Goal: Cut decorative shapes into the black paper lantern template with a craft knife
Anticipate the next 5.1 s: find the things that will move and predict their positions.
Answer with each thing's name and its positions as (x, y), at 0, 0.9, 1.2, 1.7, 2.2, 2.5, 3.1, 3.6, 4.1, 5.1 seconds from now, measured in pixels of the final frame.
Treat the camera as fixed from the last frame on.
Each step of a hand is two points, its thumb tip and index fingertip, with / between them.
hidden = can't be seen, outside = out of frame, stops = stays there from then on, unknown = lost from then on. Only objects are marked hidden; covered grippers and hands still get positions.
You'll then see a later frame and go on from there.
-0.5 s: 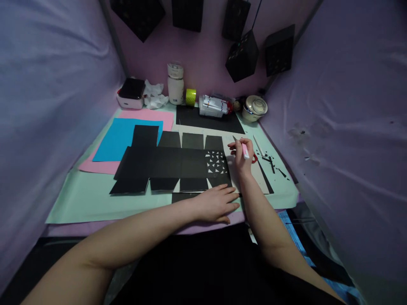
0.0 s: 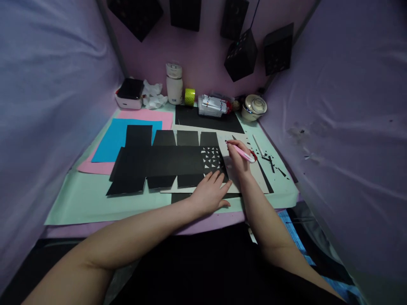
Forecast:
pink craft knife: (239, 151) (228, 154) stops
left hand: (229, 205)/(230, 181) (225, 191)/(215, 168) stops

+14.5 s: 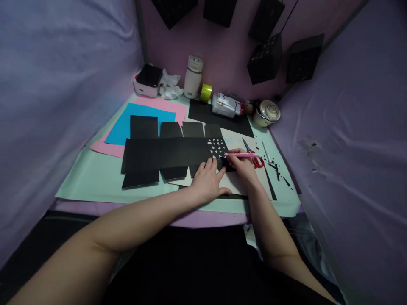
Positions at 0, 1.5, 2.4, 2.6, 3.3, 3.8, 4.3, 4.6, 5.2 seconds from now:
pink craft knife: (241, 154) (236, 154) (236, 158) (235, 158) (235, 160) (235, 161) (236, 162) (235, 164) (235, 167)
right hand: (229, 155)/(229, 154) (225, 157)/(226, 159) (223, 159)/(225, 161) (223, 159)/(224, 161) (223, 160)/(224, 160) stops

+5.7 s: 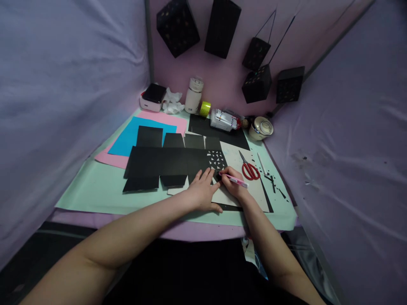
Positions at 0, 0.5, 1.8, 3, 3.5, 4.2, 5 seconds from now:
pink craft knife: (234, 180) (235, 179) (232, 180) (239, 179) (242, 171) (237, 165) (235, 166)
right hand: (223, 176)/(221, 176) (224, 176)/(222, 177) (221, 176)/(219, 174) (226, 173)/(225, 171) (230, 168)/(231, 165) (227, 167)/(230, 168) (226, 167)/(229, 169)

